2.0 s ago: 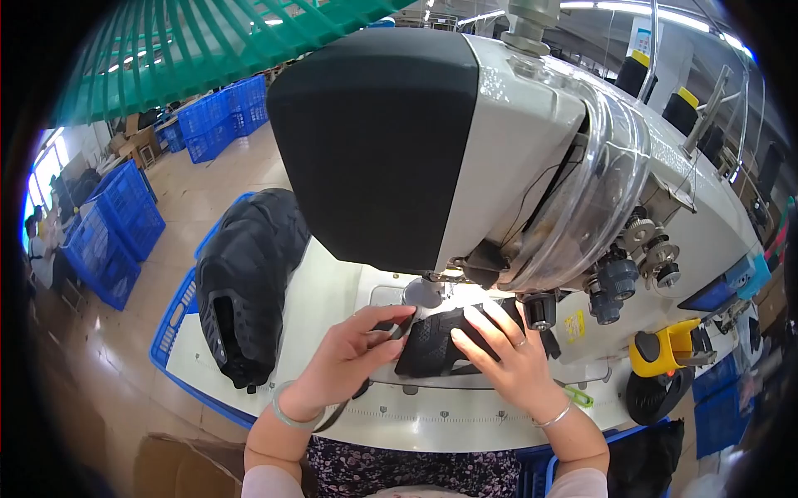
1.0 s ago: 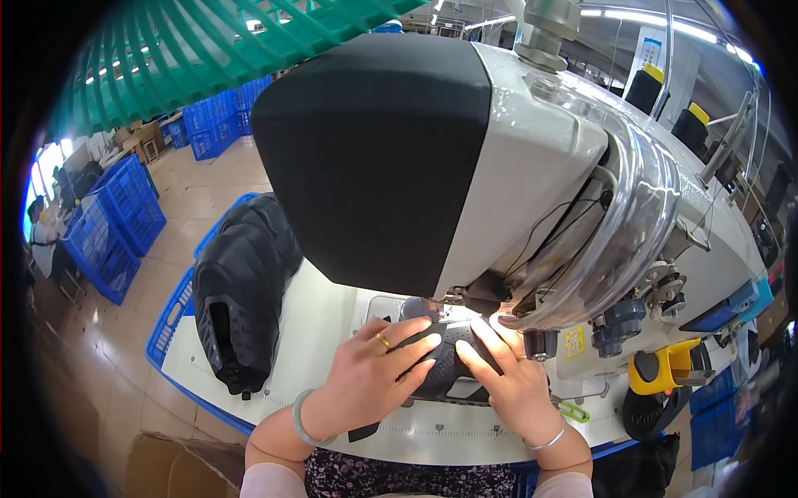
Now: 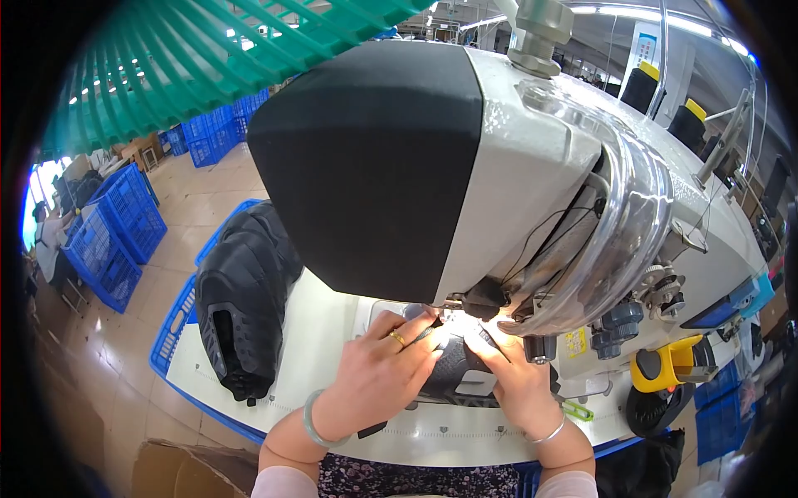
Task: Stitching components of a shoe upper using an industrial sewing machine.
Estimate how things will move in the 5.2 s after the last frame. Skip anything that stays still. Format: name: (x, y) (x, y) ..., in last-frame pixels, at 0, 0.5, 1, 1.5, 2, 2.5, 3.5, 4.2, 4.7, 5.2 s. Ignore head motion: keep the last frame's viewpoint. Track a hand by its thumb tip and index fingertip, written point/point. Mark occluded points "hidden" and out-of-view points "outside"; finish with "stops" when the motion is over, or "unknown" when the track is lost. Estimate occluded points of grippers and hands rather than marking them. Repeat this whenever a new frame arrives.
black shoe upper: (461, 370) (457, 362) (455, 362) (460, 356) (460, 354) (458, 354) (469, 353) (476, 344) (478, 342) (476, 331)
curved black toe strip: (434, 324) (421, 335) (416, 342) (419, 338) (405, 370) (406, 367) (420, 377) (442, 382) (453, 364) (463, 369)
left hand: (429, 355)/(428, 349) (422, 358)/(429, 346) (413, 366)/(435, 345) (413, 363)/(435, 338) (412, 354)/(433, 324) (409, 359)/(435, 335) (410, 374)/(439, 340) (396, 371)/(439, 344) (412, 357)/(439, 336) (424, 361)/(442, 341)
right hand: (494, 367)/(469, 343) (501, 366)/(463, 346) (496, 367)/(466, 343) (498, 359)/(468, 335) (475, 356)/(463, 344) (474, 355)/(461, 343) (475, 337)/(479, 331) (479, 326)/(478, 314) (475, 358)/(458, 346) (462, 386)/(458, 358)

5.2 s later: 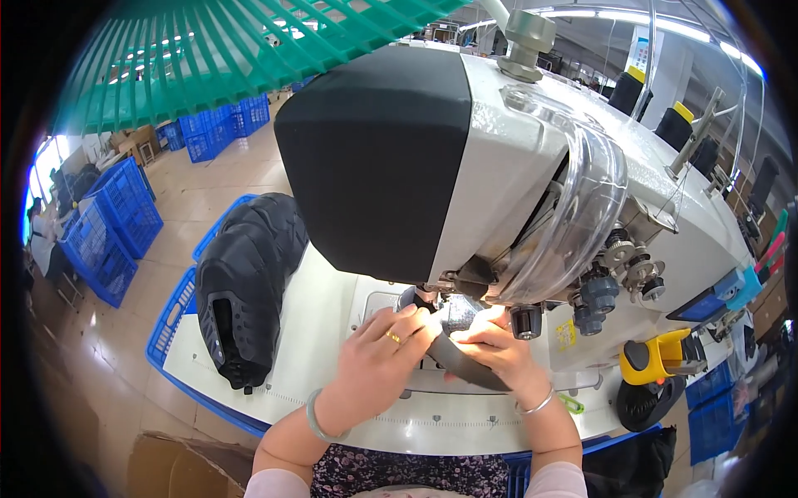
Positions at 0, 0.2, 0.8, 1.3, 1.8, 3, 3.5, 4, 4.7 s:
curved black toe strip: (454, 357) (449, 363) (455, 351) (442, 306) (455, 347) (450, 345) stops
left hand: (416, 349)/(434, 329) (409, 354)/(429, 331) (416, 348)/(438, 321) (419, 321)/(422, 307) (414, 344)/(432, 325) (412, 347)/(433, 326) (413, 345)/(434, 324) (415, 341)/(429, 320) (414, 351)/(426, 327)
right hand: (453, 374)/(449, 347) (453, 365)/(451, 347) (461, 352)/(453, 337) (464, 348)/(449, 336) (458, 354)/(449, 328) (465, 362)/(451, 337) (456, 359)/(448, 334) (454, 359)/(443, 336) (461, 360)/(447, 336)

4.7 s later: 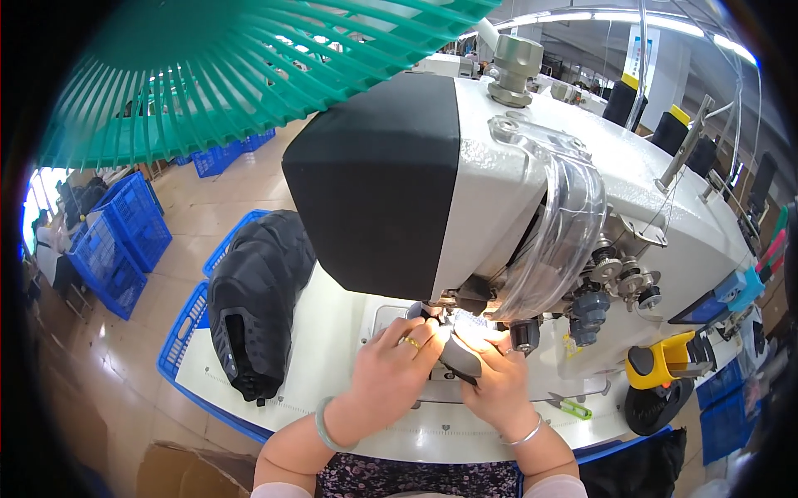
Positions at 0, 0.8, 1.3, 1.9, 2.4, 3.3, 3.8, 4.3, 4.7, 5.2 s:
left hand: (424, 362)/(435, 339) (422, 357)/(435, 339) (419, 361)/(437, 343) (422, 353)/(434, 337) (421, 353)/(434, 338) (424, 342)/(435, 326) (417, 354)/(431, 336) stops
right hand: (470, 370)/(455, 347) (450, 371)/(448, 349) (466, 373)/(455, 352) (458, 373)/(450, 346) (462, 376)/(457, 364) (444, 363)/(450, 346) (457, 370)/(454, 359) (464, 372)/(451, 354) (460, 370)/(455, 354) (464, 368)/(458, 356)

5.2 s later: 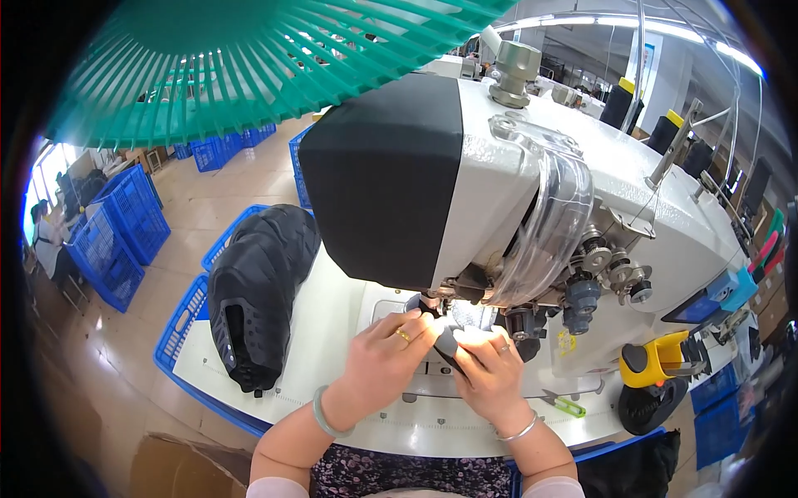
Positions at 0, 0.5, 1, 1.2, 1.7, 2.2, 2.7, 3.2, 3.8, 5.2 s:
black shoe upper: (476, 324) (483, 322) (489, 325) (491, 326) (489, 340) (486, 343) (488, 346) (488, 344) (490, 340) (493, 335)
left hand: (418, 346)/(432, 330) (414, 346)/(434, 327) (418, 348)/(434, 327) (415, 345)/(432, 324) (415, 341)/(432, 326) (415, 337)/(433, 326) (418, 332)/(427, 322) (416, 328)/(430, 321) (416, 326)/(430, 318) (428, 322)/(429, 316)
right hand: (459, 363)/(453, 350) (445, 366)/(448, 351) (449, 361)/(450, 348) (448, 361)/(448, 346) (466, 348)/(466, 317) (465, 343)/(466, 317) (456, 356)/(456, 324) (457, 351)/(456, 327) (461, 347)/(463, 344) (457, 320)/(464, 307)

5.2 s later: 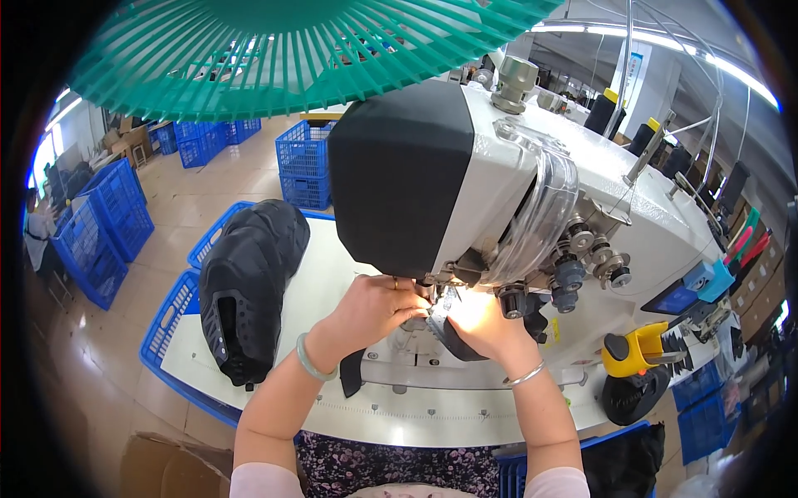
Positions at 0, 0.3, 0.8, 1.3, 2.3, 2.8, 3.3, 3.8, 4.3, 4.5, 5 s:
black shoe upper: (480, 326) (472, 313) (469, 309) (468, 303) (402, 392) (413, 416) (411, 419) (406, 413) (405, 411) (404, 411) (390, 402)
curved black toe strip: (446, 334) (438, 317) (440, 316) (443, 306) (403, 343) (420, 361) (420, 366) (410, 358) (405, 359) (403, 359) (382, 348)
left hand: (418, 314)/(420, 307) (409, 323)/(417, 314) (420, 339)/(428, 315) (421, 329)/(428, 311) (390, 337)/(368, 350) (421, 357)/(427, 371) (417, 364)/(422, 377) (394, 363)/(405, 361) (393, 417)/(395, 361) (390, 416)/(394, 364) (355, 398)/(352, 360)
right hand: (445, 313)/(451, 301) (449, 333)/(451, 301) (463, 326)/(448, 295) (461, 322)/(447, 292) (415, 356)/(397, 336) (445, 357)/(422, 373) (438, 357)/(422, 376) (443, 356)/(428, 376) (444, 359)/(426, 362) (442, 359)/(425, 361) (427, 369)/(418, 356)

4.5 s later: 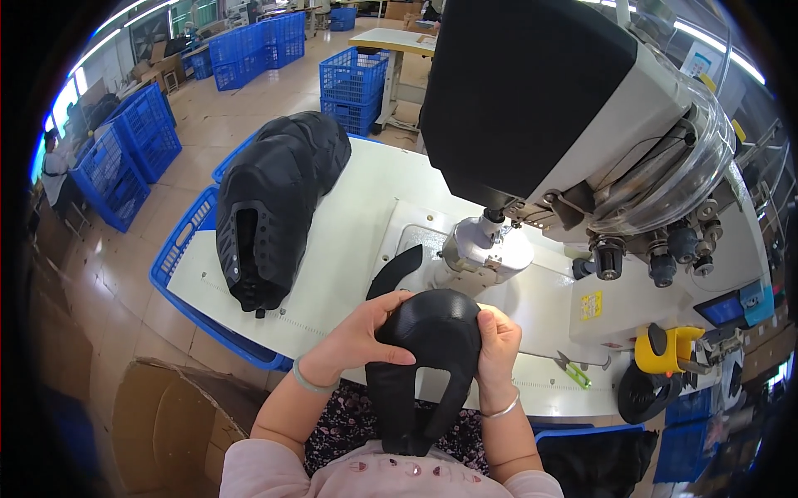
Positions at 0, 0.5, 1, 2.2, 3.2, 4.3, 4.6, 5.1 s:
black shoe upper: (426, 359) (412, 346) (253, 240) stops
curved black toe strip: (441, 301) (419, 286) hidden hidden hidden hidden hidden hidden
curved black toe strip: (389, 271) (389, 271) (389, 271) (407, 270) (403, 262) (416, 249) (470, 255) (465, 256)
black shoe upper: hidden hidden hidden hidden (467, 363) (487, 302) stops
left hand: (418, 366)/(430, 306) (380, 339)/(383, 294) (226, 182)/(211, 175) (406, 270)/(410, 240) (406, 262)/(408, 231) (458, 292)/(478, 266) stops
right hand: (483, 309)/(462, 308) (464, 317)/(457, 301) (446, 359)/(436, 342) (645, 412)/(657, 403) (500, 360)/(484, 341) (503, 316)/(496, 293) (509, 312)/(499, 288) (517, 310)/(499, 288)

